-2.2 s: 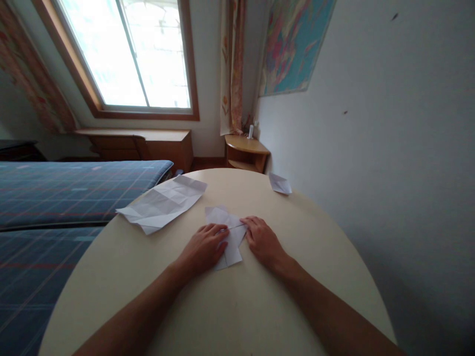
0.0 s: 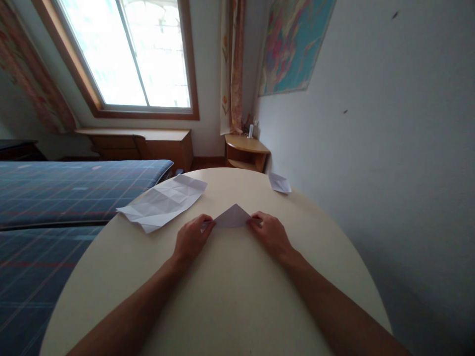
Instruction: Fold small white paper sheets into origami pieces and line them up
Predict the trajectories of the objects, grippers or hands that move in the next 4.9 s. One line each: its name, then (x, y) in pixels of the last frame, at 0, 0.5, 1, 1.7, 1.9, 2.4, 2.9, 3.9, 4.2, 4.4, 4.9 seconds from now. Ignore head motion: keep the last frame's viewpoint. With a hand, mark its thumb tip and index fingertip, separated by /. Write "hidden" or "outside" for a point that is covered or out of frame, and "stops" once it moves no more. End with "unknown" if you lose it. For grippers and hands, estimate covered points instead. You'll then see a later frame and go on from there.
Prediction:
right hand: (249, 221)/(249, 221) (252, 211)/(253, 212) (256, 209)/(258, 207) (255, 212)/(254, 208) (255, 210)/(252, 208) (254, 210)/(252, 211) (254, 213)/(255, 215) (254, 210)/(251, 206) (254, 213)/(253, 213) (256, 218)/(249, 216) (237, 236)/(241, 219)

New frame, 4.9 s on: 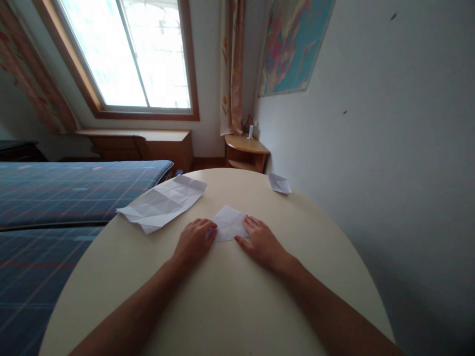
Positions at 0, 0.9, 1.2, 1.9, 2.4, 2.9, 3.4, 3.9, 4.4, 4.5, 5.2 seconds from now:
left hand: (215, 230)/(218, 230) (222, 238)/(223, 231) (222, 240)/(224, 231) (222, 236)/(222, 232) (220, 232)/(220, 230) (210, 230)/(220, 223) (211, 231)/(222, 224) (227, 239)/(237, 229) (225, 238)/(229, 228) stops
right hand: (237, 236)/(241, 220) (245, 238)/(241, 221) (249, 240)/(241, 224) (253, 236)/(244, 224) (255, 224)/(247, 219) (259, 224)/(246, 218) (231, 246)/(228, 227) (231, 248)/(230, 226) (236, 241)/(234, 224) (235, 242)/(234, 225) (232, 244)/(231, 234)

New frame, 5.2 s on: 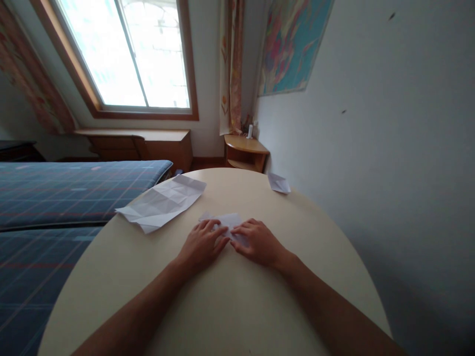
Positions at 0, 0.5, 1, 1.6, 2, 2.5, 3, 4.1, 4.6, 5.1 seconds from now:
white origami paper: (229, 225) (232, 235) (227, 232) (228, 228) (230, 224) (234, 222) (233, 224) (231, 210) stops
left hand: (226, 238)/(229, 230) (228, 242)/(229, 231) (232, 247)/(227, 234) (224, 244)/(226, 239) (222, 239)/(231, 234) (218, 230)/(225, 228) (215, 226)/(220, 223) (209, 218)/(208, 217) (210, 221)/(213, 218) (212, 222)/(214, 214)
right hand: (232, 243)/(230, 233) (241, 232)/(237, 218) (245, 229)/(238, 223) (241, 229)/(236, 224) (237, 242)/(229, 233) (236, 235)/(233, 223) (248, 224)/(243, 225) (252, 210)/(253, 213) (251, 211)/(253, 211) (248, 218)/(249, 204)

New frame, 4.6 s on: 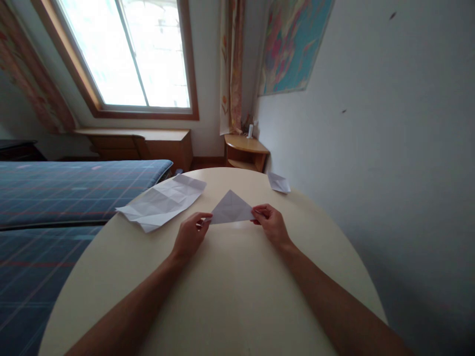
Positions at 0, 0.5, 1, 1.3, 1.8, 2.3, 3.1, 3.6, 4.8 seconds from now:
white origami paper: (232, 209) (231, 206) (229, 206) (229, 206) (230, 208) (234, 215) (232, 225) (235, 238) (231, 234)
left hand: (210, 220)/(213, 217) (212, 221)/(214, 213) (212, 220)/(213, 213) (212, 220)/(212, 213) (211, 218)/(209, 216) (217, 226)/(215, 230) (219, 230)/(223, 224) (224, 244)/(232, 240) (229, 243)/(229, 230)
right hand: (251, 210)/(253, 210) (248, 217)/(249, 203) (247, 216)/(248, 202) (247, 215)/(247, 203) (249, 211)/(246, 205) (251, 212)/(247, 208) (233, 248)/(227, 237) (232, 255)/(229, 225) (232, 242)/(231, 222)

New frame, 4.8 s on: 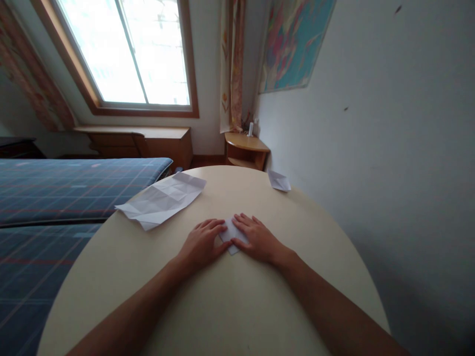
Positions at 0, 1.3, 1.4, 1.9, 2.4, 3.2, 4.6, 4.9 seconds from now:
white origami paper: (232, 232) (228, 223) (228, 224) (228, 222) (226, 224) (231, 223) stops
left hand: (229, 242)/(229, 229) (219, 231)/(218, 223) (220, 231)/(219, 224) (217, 229)/(216, 224) (209, 223)/(212, 223) (217, 235)/(225, 227) (224, 239)/(228, 227) (223, 234)/(226, 231)
right hand: (233, 240)/(231, 220) (233, 241)/(236, 217) (233, 241)/(237, 216) (224, 265)/(222, 229) (227, 277)/(216, 238) (233, 247)/(225, 247) (232, 240)/(228, 239) (235, 232)/(232, 233)

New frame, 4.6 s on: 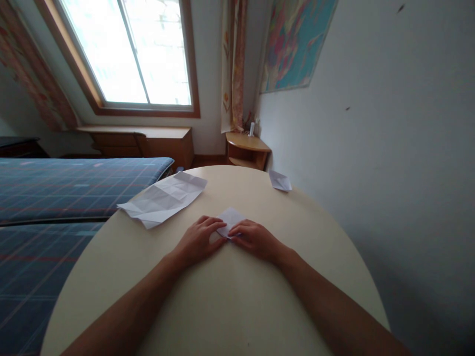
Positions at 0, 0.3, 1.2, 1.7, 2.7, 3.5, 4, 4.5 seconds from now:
white origami paper: (231, 222) (230, 221) (232, 232) (231, 230) (229, 227) (232, 228) (231, 226) (233, 219)
left hand: (225, 238)/(228, 226) (223, 233)/(227, 230) (219, 226)/(221, 226) (214, 226)/(220, 217) (219, 229)/(224, 229) (216, 228)/(221, 229) (211, 228)/(221, 225) (215, 227)/(223, 217)
right hand: (233, 239)/(228, 238) (236, 231)/(233, 232) (241, 222)/(237, 222) (246, 221)/(236, 212) (231, 242)/(227, 223) (253, 221)/(240, 213) (248, 221)/(239, 216) (247, 213)/(243, 213)

